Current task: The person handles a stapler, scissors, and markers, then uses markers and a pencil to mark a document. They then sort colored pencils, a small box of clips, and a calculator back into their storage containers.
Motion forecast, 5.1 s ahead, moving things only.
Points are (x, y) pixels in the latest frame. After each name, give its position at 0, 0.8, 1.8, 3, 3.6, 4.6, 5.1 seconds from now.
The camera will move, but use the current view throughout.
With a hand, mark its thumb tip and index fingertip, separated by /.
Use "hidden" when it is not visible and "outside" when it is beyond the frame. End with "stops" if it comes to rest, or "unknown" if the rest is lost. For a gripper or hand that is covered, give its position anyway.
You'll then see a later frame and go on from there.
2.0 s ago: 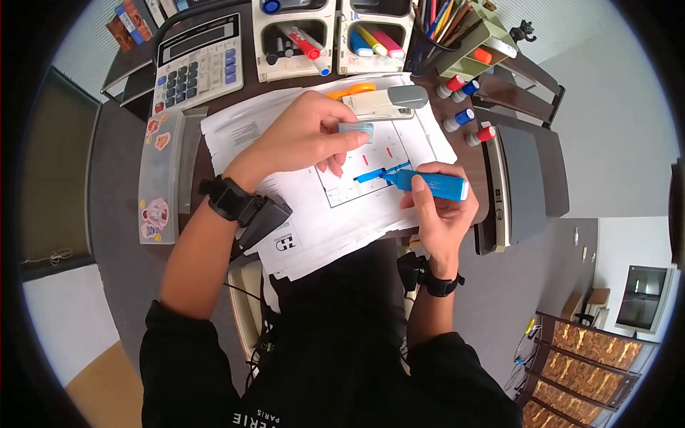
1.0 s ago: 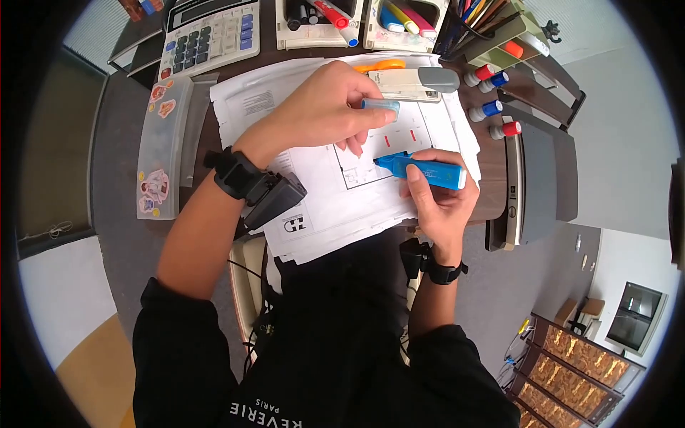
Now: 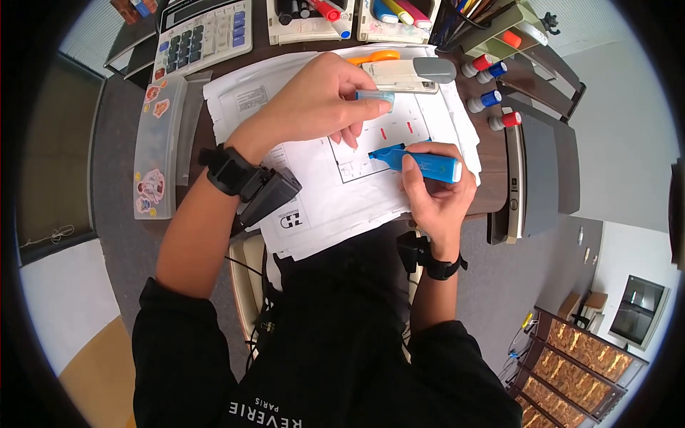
blue highlighter: (421, 165) (424, 167) (433, 169) (423, 173) (438, 166) (431, 172) (426, 173)
right hand: (404, 160)/(413, 152) (404, 163)/(413, 153) (410, 164)/(420, 155) (405, 166)/(414, 157) (422, 157)/(429, 153) (411, 166)/(420, 156) (406, 168)/(416, 157)

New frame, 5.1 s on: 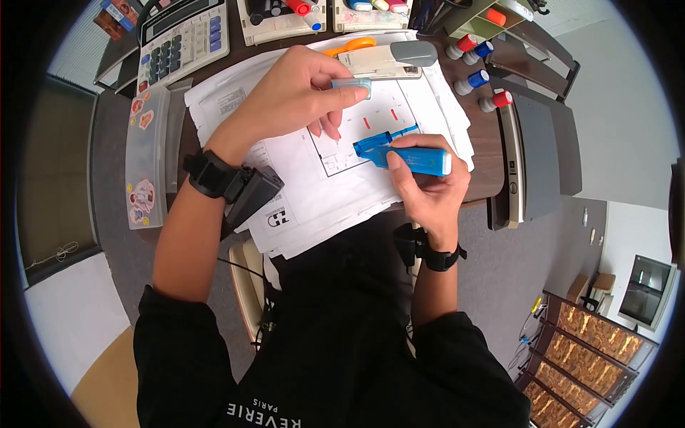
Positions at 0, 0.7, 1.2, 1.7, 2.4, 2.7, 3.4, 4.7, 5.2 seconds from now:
blue highlighter: (411, 159) (413, 157) (432, 151) (443, 156) (410, 166) (409, 166) (428, 156) (414, 168) (408, 169)
right hand: (389, 156)/(399, 144) (393, 152)/(401, 144) (411, 141)/(417, 138) (424, 144)/(430, 139) (389, 162)/(400, 148) (387, 161)/(397, 149) (408, 146)/(416, 143) (390, 164)/(401, 151) (388, 162)/(398, 153)

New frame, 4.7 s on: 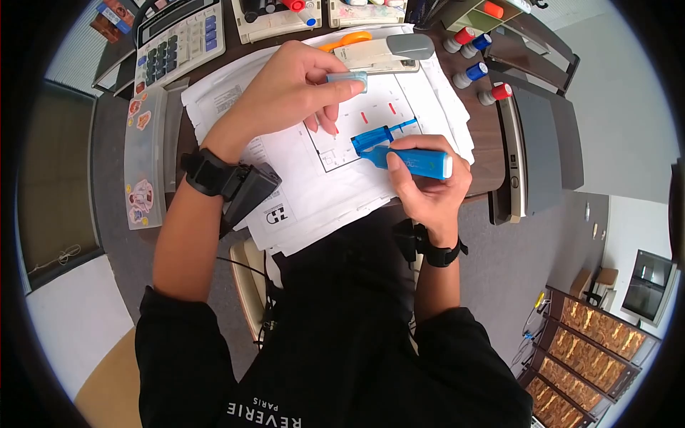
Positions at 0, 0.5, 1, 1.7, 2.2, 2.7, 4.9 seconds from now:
blue highlighter: (412, 162) (407, 162) (425, 152) (439, 149) (413, 165) (408, 165) (433, 150)
right hand: (388, 158)/(399, 144) (386, 156)/(396, 146) (405, 144)/(413, 139) (419, 141)/(426, 136) (390, 162)/(400, 149) (386, 161)/(396, 149) (418, 137)/(422, 135)

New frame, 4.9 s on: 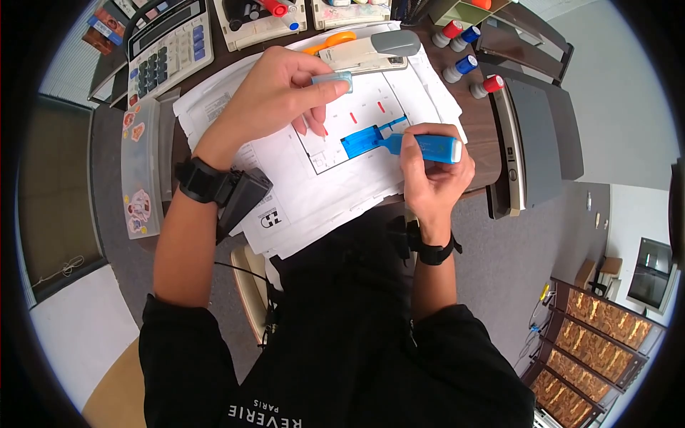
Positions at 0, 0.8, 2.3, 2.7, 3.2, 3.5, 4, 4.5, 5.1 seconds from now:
blue highlighter: (424, 147) (408, 158) (432, 136) (434, 136) (429, 134) (405, 142) (399, 149) (406, 140) (414, 133)
translucent blue highlighter cap: (333, 80) (333, 81) (326, 61) (338, 77) (349, 105) (352, 122) (345, 123) (355, 114) (386, 102)
left hand: (344, 88)/(341, 93) (345, 88)/(339, 94) (327, 54)/(334, 67) (344, 75)/(346, 81) (356, 114)/(362, 97) (357, 128)/(365, 110) (359, 130)/(371, 115) (370, 119)/(383, 100) (311, 36)/(338, 44)
right hand: (408, 135)/(411, 132) (388, 154)/(393, 146) (415, 131)/(423, 118) (425, 133)/(438, 115) (431, 133)/(440, 116) (409, 142)/(418, 124) (412, 150)/(417, 129) (430, 139)/(437, 125) (461, 124)/(468, 113)

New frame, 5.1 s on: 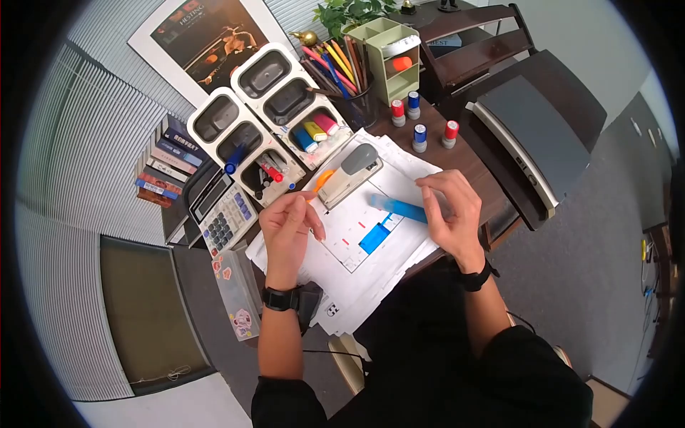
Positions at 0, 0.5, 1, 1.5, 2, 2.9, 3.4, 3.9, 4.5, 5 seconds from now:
blue highlighter: (409, 211) (430, 183) (429, 165) (439, 170) stops
translucent blue highlighter cap: (378, 200) (403, 165) (412, 156) stops
pink highlighter: (326, 124) (326, 124) (326, 124) (326, 124) (323, 123) (372, 252) (385, 211) (415, 179) (400, 161) (401, 159)
left hand: (296, 200)/(315, 193) (291, 199)/(311, 193) (312, 187)/(313, 175) (330, 146)/(325, 128) (334, 131)/(322, 131) (369, 237)/(378, 245) (352, 229)/(358, 221) (330, 214)/(335, 195) (299, 181)/(297, 170) (323, 141)/(320, 131)
right hand: (423, 195)/(422, 183) (432, 195)/(431, 177) (429, 212)/(428, 201) (431, 214)/(429, 202) (430, 214)/(429, 202) (375, 244)/(370, 221) (399, 218)/(397, 205) (407, 199)/(405, 181) (412, 192)/(410, 171) (407, 203)/(402, 190)

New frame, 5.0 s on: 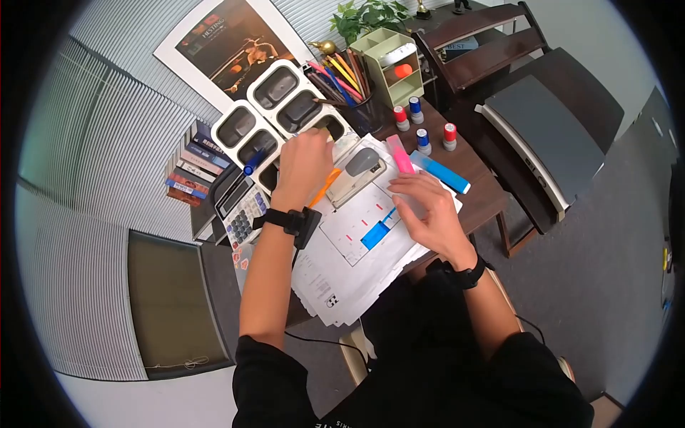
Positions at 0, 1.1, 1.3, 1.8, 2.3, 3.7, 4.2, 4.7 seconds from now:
yellow highlighter: (329, 137) (422, 201) (436, 208) (508, 152) (414, 197) (416, 201) (415, 207) (414, 210)
translucent yellow highlighter cap: hidden (382, 225) (392, 232) (349, 216) (315, 204) stops
left hand: (329, 146)/(326, 137) (397, 232)/(388, 219) (405, 238)/(389, 233) (349, 230)/(351, 251) (325, 200)/(330, 216) (333, 201)/(334, 215) stops
right hand: (400, 201)/(395, 190) (405, 212)/(406, 197) (418, 208)/(413, 204) (510, 137)/(481, 147) (390, 204)/(391, 199) (391, 208)/(395, 200) (391, 210)/(393, 205) (389, 214)/(392, 208)

